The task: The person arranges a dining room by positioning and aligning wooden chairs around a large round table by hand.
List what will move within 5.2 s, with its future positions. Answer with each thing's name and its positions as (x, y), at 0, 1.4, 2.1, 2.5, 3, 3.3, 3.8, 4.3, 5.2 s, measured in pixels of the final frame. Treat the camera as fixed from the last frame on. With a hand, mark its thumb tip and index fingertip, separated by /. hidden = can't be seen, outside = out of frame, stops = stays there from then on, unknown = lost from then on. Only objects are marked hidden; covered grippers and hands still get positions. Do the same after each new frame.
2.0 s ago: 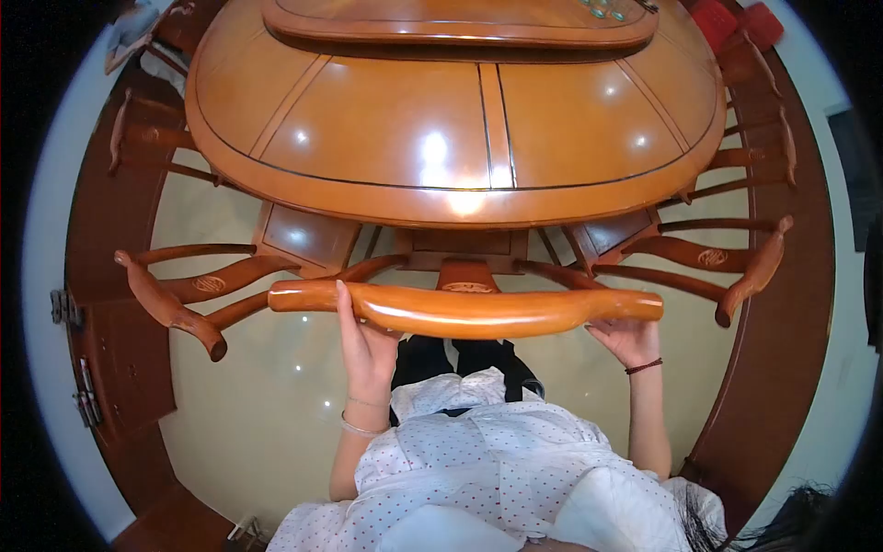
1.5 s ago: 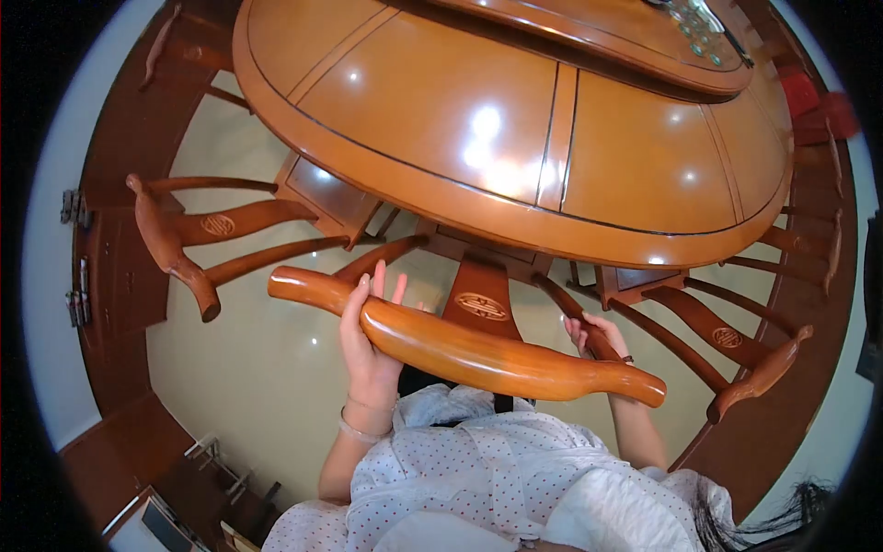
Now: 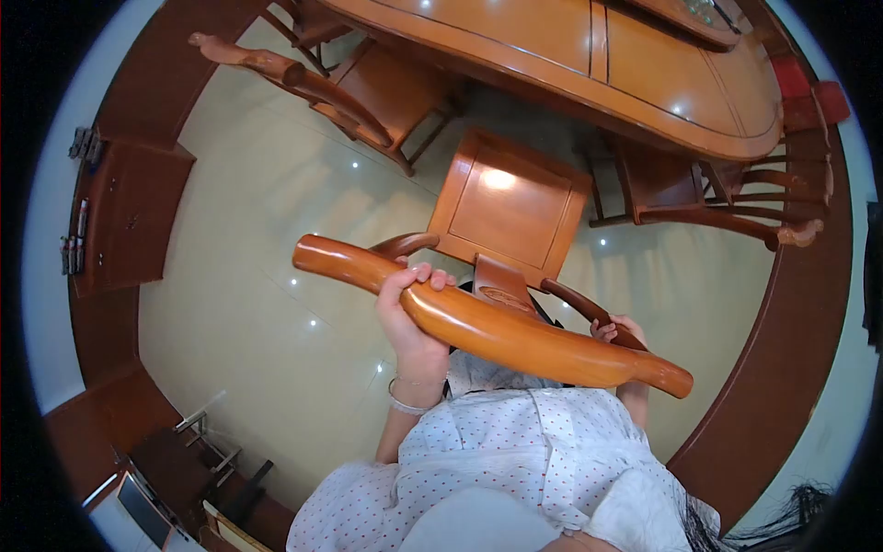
wooden chair with carved back: (676, 186) (676, 186) (676, 186) (692, 207) (702, 205) (697, 210) (692, 212) (695, 259) (684, 287)
left hand: (410, 266)/(404, 258) (717, 351)/(713, 321) (735, 199)/(722, 211) (747, 202)/(742, 208) (790, 206)/(777, 217) (792, 216)/(781, 236) (792, 235)/(779, 252) (789, 322)/(774, 336) (778, 358)/(762, 374)
right hand: (613, 316)/(599, 321) (721, 339)/(714, 342) (821, 246)/(816, 242) (795, 213)/(789, 209) (809, 238)/(797, 221) (806, 235)/(797, 225) (805, 250)/(800, 239) (801, 326)/(800, 316) (792, 361)/(791, 351)

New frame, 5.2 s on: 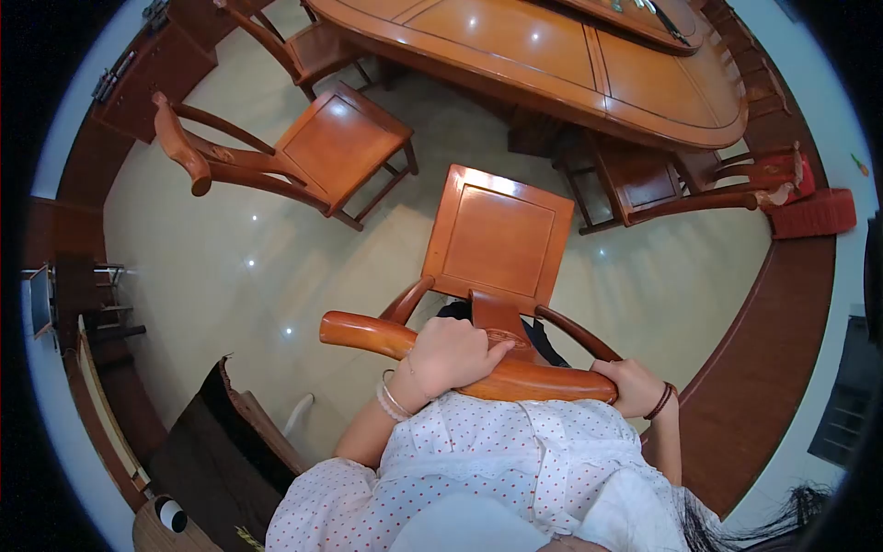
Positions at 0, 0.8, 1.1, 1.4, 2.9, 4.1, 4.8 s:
wooden chair with carved back: (660, 179) (660, 179) (660, 179) (660, 179) (672, 210) (678, 289) (670, 281)
left hand: (509, 346)/(465, 362) (519, 317)/(494, 333) (732, 365)/(727, 362) (753, 336)/(750, 335) (774, 218)/(763, 231) (778, 338)/(766, 354) (780, 315)/(769, 328)
right hand: (598, 407)/(598, 383) (693, 385)/(699, 372) (731, 396)/(735, 391) (759, 349)/(762, 344) (788, 231)/(778, 219) (790, 336)/(787, 329) (793, 314)/(787, 305)

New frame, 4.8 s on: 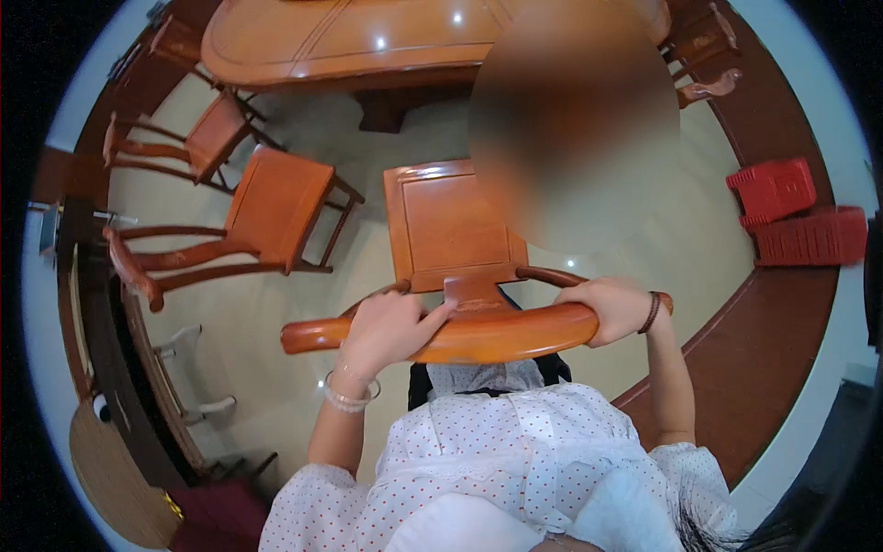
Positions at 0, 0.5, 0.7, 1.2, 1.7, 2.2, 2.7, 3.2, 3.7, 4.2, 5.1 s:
wooden chair with carved back: (600, 126) (600, 126) (600, 126) (600, 126) (602, 125) (608, 137) (633, 161) (658, 196) (653, 192) (649, 192) (646, 188)
left hand: (450, 309)/(412, 332) (622, 234)/(609, 241) (703, 254)/(693, 256) (750, 126)/(750, 112) (708, 80)/(693, 95) (713, 98)/(708, 117) (749, 160)/(746, 180) (771, 203)/(768, 220) (770, 207)/(766, 223) (769, 204)/(762, 218) (799, 134)/(797, 134)
right hand: (585, 336)/(559, 308) (679, 300)/(669, 270) (733, 272)/(732, 260) (761, 161)/(762, 146) (733, 91)/(725, 71) (737, 108)/(727, 101) (768, 162)/(762, 152) (786, 196)/(783, 189) (786, 197)/(782, 191) (783, 196)/(778, 189) (796, 140)/(792, 133)

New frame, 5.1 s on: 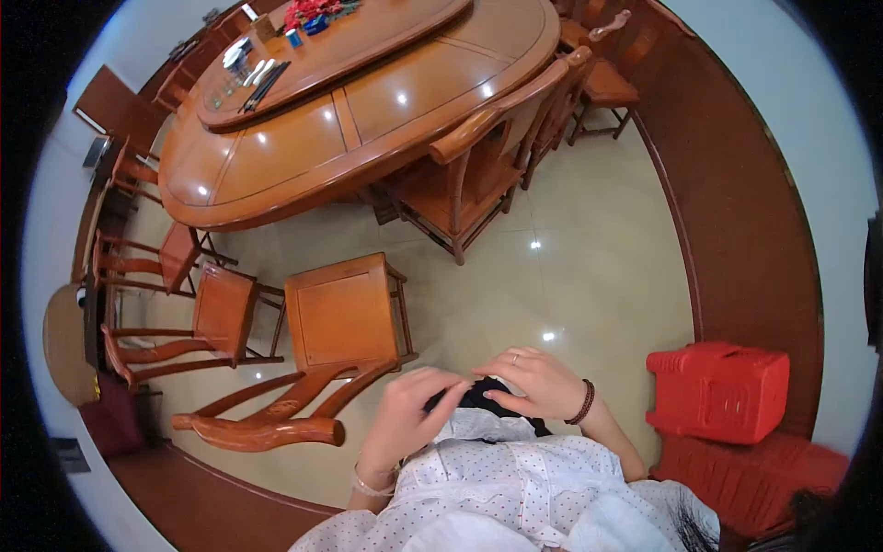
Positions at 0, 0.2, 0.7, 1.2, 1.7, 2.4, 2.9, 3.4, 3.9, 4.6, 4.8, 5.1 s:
wooden chair with carved back: (476, 179) (476, 179) (476, 179) (480, 188) (492, 199) (539, 251) (548, 272) (549, 267) (550, 269) (545, 263) stops
left hand: (454, 389)/(453, 386) (521, 321)/(511, 318) (514, 85)/(493, 87) (508, 83)/(498, 119) (558, 123)/(548, 158) (662, 252)/(647, 289) (664, 275)/(651, 317) (656, 265)/(645, 305) (648, 260)/(638, 287) (695, 157)/(692, 161) (717, 144)/(717, 145) (712, 117)/(710, 123)
right hand: (489, 397)/(475, 373) (539, 337)/(525, 315) (599, 118)/(580, 87) (565, 78)/(550, 72) (607, 118)/(596, 104) (702, 229)/(687, 210) (705, 245)/(692, 228) (702, 242)/(689, 224) (696, 230)/(681, 220) (722, 151)/(718, 147) (728, 147)/(725, 144) (718, 120)/(714, 119)

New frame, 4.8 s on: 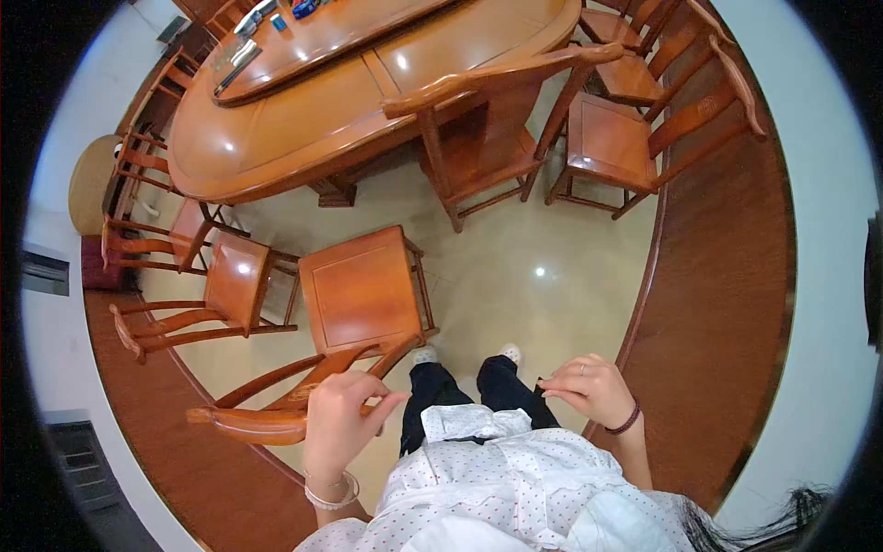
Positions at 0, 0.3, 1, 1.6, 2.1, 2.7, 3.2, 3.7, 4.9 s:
wooden chair with carved back: (490, 149) (490, 149) (500, 149) (504, 179) (515, 205) (545, 257) (551, 266) (547, 261) (546, 260)
left hand: (394, 393)/(381, 395) (498, 333)/(485, 339) (476, 39)/(465, 48) (510, 89)/(496, 115) (573, 202)/(557, 230) (639, 319)/(619, 352) (637, 319)/(619, 352) (634, 295)/(617, 326) (626, 282)/(624, 294)
right hand: (545, 393)/(539, 385) (552, 338)/(554, 326) (576, 56)/(561, 29) (616, 94)/(596, 86) (664, 198)/(652, 182) (723, 297)/(709, 273) (724, 291)/(709, 277) (718, 262)/(695, 247) (744, 102)/(748, 90)

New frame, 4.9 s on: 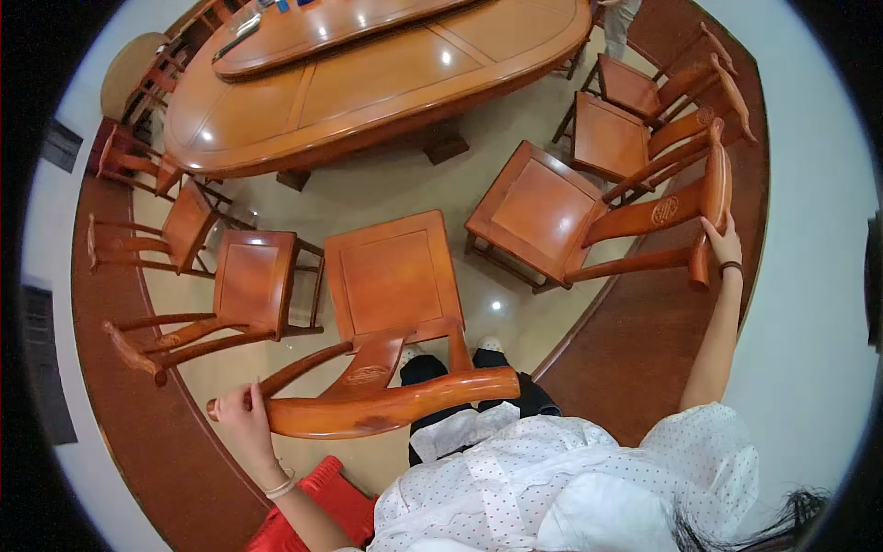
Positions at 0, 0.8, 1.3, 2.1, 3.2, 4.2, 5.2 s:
wooden chair with carved back: (389, 315) (388, 289) stops
left hand: (261, 385)/(259, 392) (340, 409)/(338, 413) (225, 499)/(222, 497) (78, 441)/(78, 438) (44, 277)/(46, 278) (59, 215)/(57, 225) (143, 177)/(144, 187)
right hand: (708, 222)/(727, 206) (699, 223)/(711, 204) (674, 218)/(685, 199) (110, 392)/(102, 384) (96, 304)/(94, 295) (124, 309)/(127, 305) (176, 152)/(181, 142)

